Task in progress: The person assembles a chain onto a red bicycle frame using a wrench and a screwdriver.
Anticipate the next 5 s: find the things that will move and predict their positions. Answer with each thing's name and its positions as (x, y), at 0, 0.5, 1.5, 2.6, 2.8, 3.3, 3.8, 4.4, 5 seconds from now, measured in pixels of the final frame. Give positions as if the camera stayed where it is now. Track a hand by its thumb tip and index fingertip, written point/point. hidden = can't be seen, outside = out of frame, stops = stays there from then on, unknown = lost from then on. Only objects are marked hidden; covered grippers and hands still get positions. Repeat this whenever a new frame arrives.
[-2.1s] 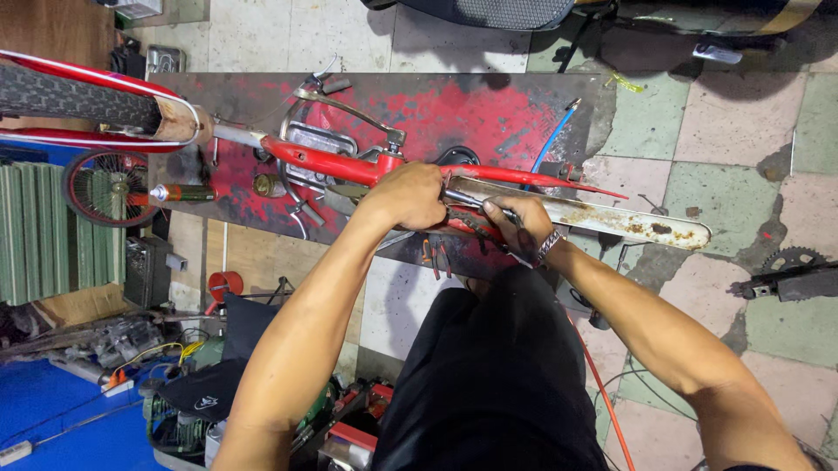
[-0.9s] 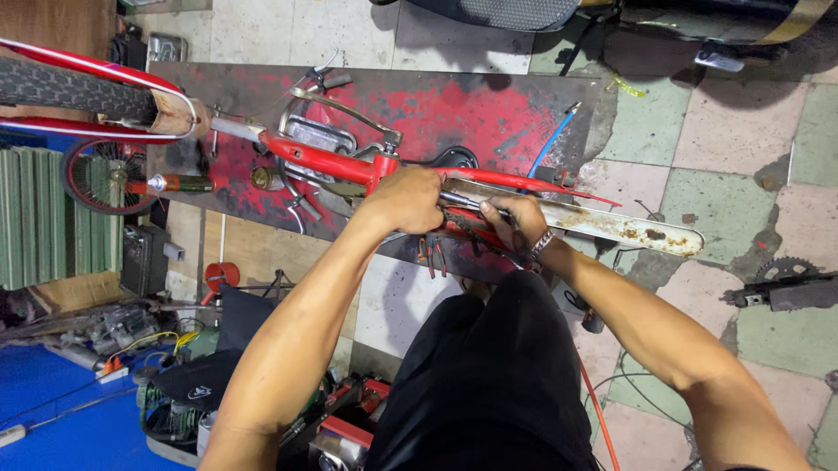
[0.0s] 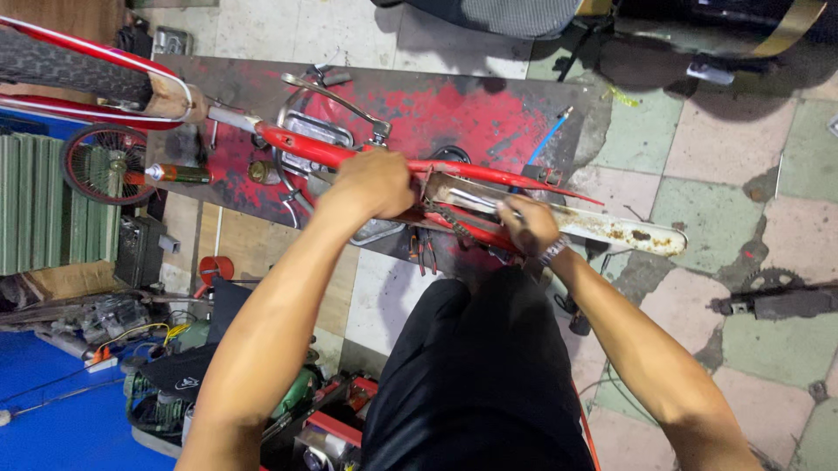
ratchet wrench with long socket and red-black handle: (511, 213) (558, 232) (510, 212) (586, 215) (573, 216) (559, 216) (539, 223) (504, 209) (494, 215)
small silver spanner: (423, 255) (446, 272) hidden (530, 213) (523, 213) (507, 217) (441, 229) hidden hidden
left hand: (401, 195)/(391, 188) (444, 290)/(444, 294) (400, 191)/(389, 182) (535, 231)/(528, 212) (528, 235)/(521, 210) (514, 241)/(511, 231) (453, 220)/(447, 211) (404, 181)/(397, 177) (422, 196)/(419, 195)
right hand: (501, 206)/(503, 207) (549, 237)/(554, 234) (495, 209)/(496, 208) (559, 204)/(525, 212) (549, 208)/(520, 220) (536, 200)/(499, 188) (508, 219)/(499, 212) (488, 200)/(485, 190) (481, 200)/(476, 188)

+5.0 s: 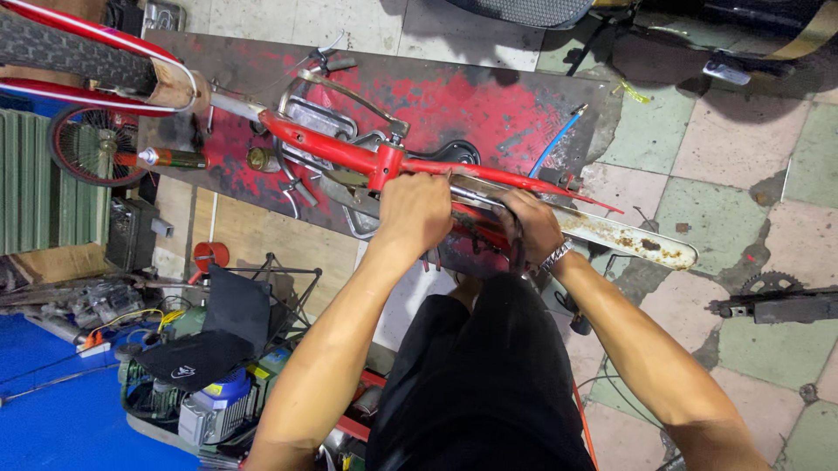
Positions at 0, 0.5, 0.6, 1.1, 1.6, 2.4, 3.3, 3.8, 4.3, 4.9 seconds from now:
ratchet wrench with long socket and red-black handle: (511, 225) (503, 237) (505, 233) (529, 182) (507, 233) (533, 188) (503, 247) (517, 227) (504, 233) (509, 219)
small silver spanner: hidden hidden hidden hidden hidden hidden hidden hidden (429, 147) (375, 143)
left hand: (438, 204)/(434, 203) (434, 204)/(430, 201) (435, 206)/(431, 202) (432, 206)/(430, 204) (430, 206)/(429, 203) (434, 211)/(427, 207) (432, 200)/(422, 194) (429, 141)/(419, 136) (452, 154)/(448, 145) (434, 173)/(431, 173)
right hand: (498, 209)/(493, 196) (497, 217)/(490, 195) (488, 208)/(491, 203) (481, 203)/(496, 219) (491, 212)/(497, 212) (484, 205)/(485, 220) (493, 211)/(501, 206) (505, 213)/(509, 210) (478, 205)/(468, 199) (472, 192)/(460, 190)

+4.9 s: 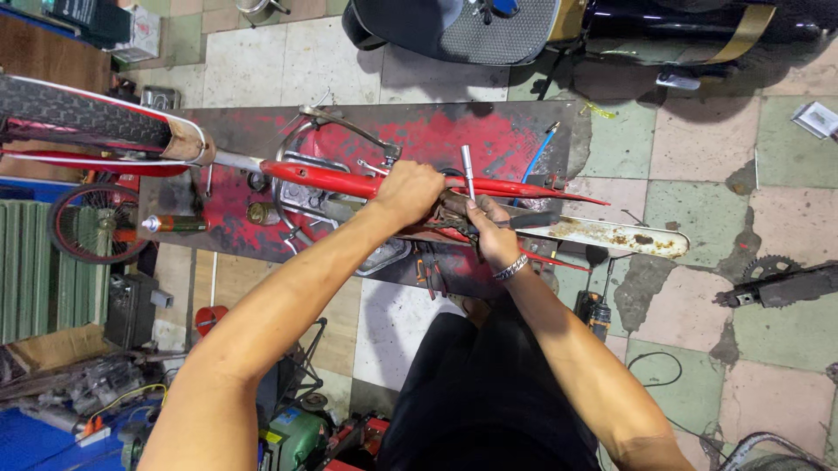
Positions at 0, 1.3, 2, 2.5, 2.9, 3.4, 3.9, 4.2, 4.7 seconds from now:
ratchet wrench with long socket and red-black handle: (508, 222) (509, 220) (517, 254) (411, 311) (453, 294) (448, 280) stops
small bolt with nut: hidden hidden hidden hidden hidden hidden (341, 246) (340, 281) (425, 289)
left hand: (432, 189)/(429, 190) (427, 195)/(425, 193) (425, 208)/(419, 195) (395, 308)/(410, 304) (382, 272)/(382, 270) (361, 226)/(359, 222) (351, 244)/(350, 238) (327, 287)/(326, 274) (414, 278)/(417, 283)
right hand: (470, 202)/(458, 202) (469, 203)/(455, 201) (480, 229)/(479, 225) (402, 328)/(408, 324) (453, 298)/(472, 284) (460, 274)/(470, 254) (394, 270)/(403, 267) (354, 286)/(360, 274) (432, 300)/(433, 286)

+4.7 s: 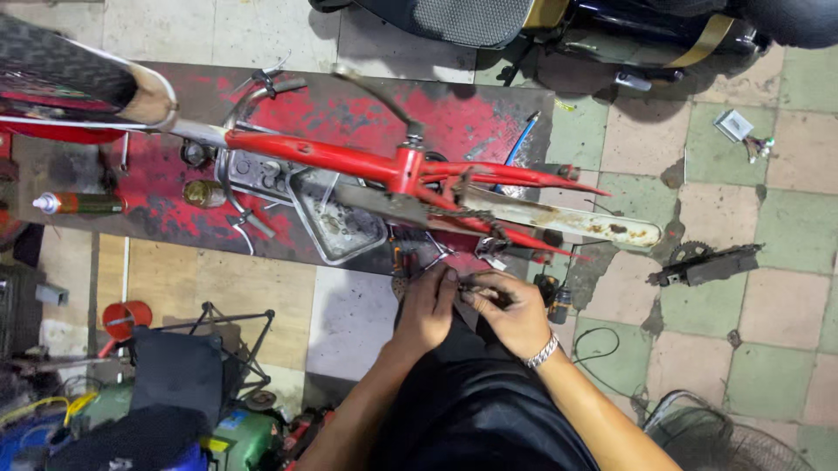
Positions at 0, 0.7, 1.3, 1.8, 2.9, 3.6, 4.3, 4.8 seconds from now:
small bolt with nut: (462, 284) (529, 276) (541, 232) hidden hidden hidden hidden hidden
left hand: (452, 273)/(451, 277) (516, 275)/(516, 283) (482, 267)/(491, 276) (491, 292)/(499, 299) (492, 281)/(501, 285) (493, 288)/(502, 292) (489, 291)/(498, 296) (469, 298)/(475, 302)
right hand: (469, 295)/(469, 280) (539, 288)/(541, 270) (537, 219)/(537, 221) (459, 182)/(464, 180) (460, 186)/(459, 187) (449, 192)/(440, 191) (442, 191)/(432, 194) (448, 193)/(436, 198)

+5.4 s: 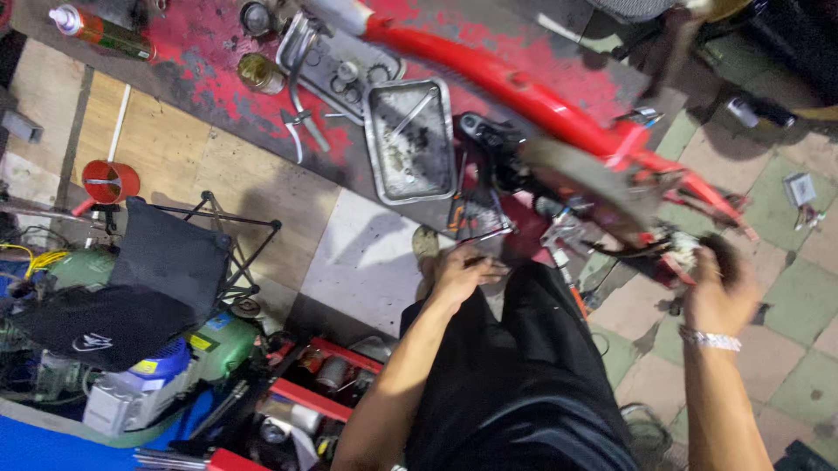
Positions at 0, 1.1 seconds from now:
left hand: (490, 261)/(491, 255) (530, 200)/(531, 198)
right hand: (698, 255)/(703, 243) (553, 257)/(569, 239)

